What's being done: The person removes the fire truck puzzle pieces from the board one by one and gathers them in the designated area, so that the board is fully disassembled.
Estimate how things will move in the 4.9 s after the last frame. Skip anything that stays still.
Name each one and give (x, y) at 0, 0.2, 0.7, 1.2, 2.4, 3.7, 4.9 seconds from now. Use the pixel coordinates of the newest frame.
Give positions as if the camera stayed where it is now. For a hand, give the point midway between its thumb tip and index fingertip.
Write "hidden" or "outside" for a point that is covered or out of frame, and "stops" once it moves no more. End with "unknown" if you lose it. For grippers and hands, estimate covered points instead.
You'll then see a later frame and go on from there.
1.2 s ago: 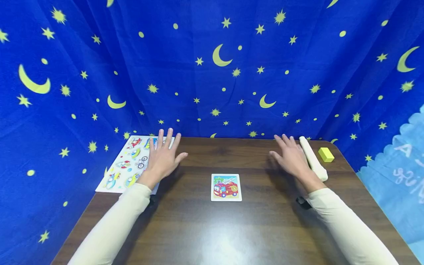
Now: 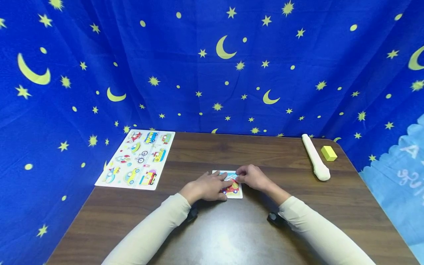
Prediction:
light blue sky corner puzzle piece: (235, 176) (235, 176) (234, 176) (234, 175) (269, 168) stops
right hand: (234, 178) (234, 178) (234, 178) (234, 175) (271, 165) (235, 184) (237, 180)

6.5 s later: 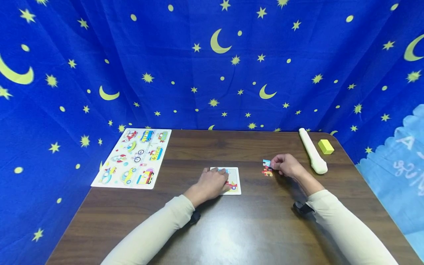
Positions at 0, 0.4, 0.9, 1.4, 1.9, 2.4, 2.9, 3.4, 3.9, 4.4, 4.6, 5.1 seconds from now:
rear wheel corner puzzle piece: (234, 189) (234, 189) (234, 188) (234, 188) (234, 189) (235, 188) (235, 187) (247, 184) (269, 184) stops
right hand: (270, 167) (247, 170) (233, 186) (233, 186) (233, 186) (233, 184) (233, 184) (247, 180) (269, 180) (271, 178) (268, 175) (256, 172)

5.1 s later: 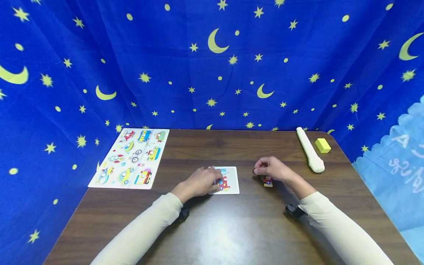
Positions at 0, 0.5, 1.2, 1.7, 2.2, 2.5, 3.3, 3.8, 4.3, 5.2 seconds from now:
blue and green top edge puzzle piece: (223, 172) (223, 172) (223, 172) (222, 172) (223, 171) (226, 168) (267, 161) (254, 161) stops
right hand: (254, 172) (240, 170) (226, 174) (226, 175) (225, 174) (231, 169) (272, 163) (258, 162) (256, 161) (226, 179)

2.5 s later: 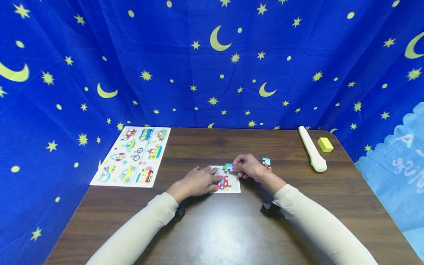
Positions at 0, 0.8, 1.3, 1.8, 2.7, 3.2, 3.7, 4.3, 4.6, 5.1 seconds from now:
blue and green top edge puzzle piece: (228, 167) (268, 160) (256, 160) stops
red and white center puzzle piece: (225, 179) (225, 179) (225, 179) (225, 179) (225, 179) (224, 178) (225, 177) (231, 172) (253, 165) (256, 170)
right hand: (232, 168) (274, 162) (260, 161) (258, 160) (227, 178) (226, 179) (226, 177) (234, 171) (255, 165) (259, 168)

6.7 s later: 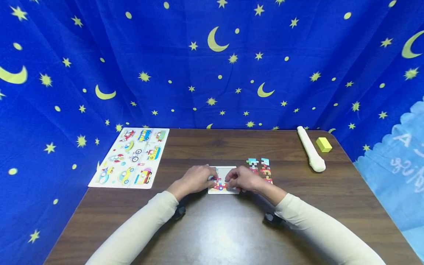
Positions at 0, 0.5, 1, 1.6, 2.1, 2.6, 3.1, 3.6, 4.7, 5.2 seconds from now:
front wheel bottom edge puzzle piece: (223, 188) (223, 188) (223, 187) (233, 182) (252, 176) (255, 182) stops
left hand: (216, 183) (215, 183) (214, 184) (215, 184) (215, 185) (215, 184) (215, 184) (216, 184) (215, 194) (215, 193)
right hand: (226, 185) (225, 188) (226, 186) (237, 179) (255, 176) (257, 179) (256, 175) (236, 173) (218, 176) (222, 172)

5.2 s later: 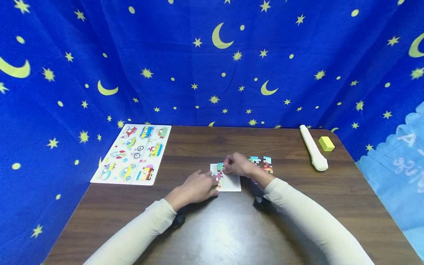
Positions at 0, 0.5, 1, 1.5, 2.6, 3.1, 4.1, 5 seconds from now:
green and blue corner puzzle piece: (221, 166) (243, 157) stops
pink truck windshield puzzle piece: (219, 177) (219, 177) (219, 177) (219, 177) (218, 176) (230, 168) (245, 168) hidden
left hand: (217, 191) (217, 190) (218, 187) (214, 177) unknown
right hand: (224, 170) (247, 161) (246, 154) (224, 169) (220, 173) (233, 165) (247, 166) (221, 180)

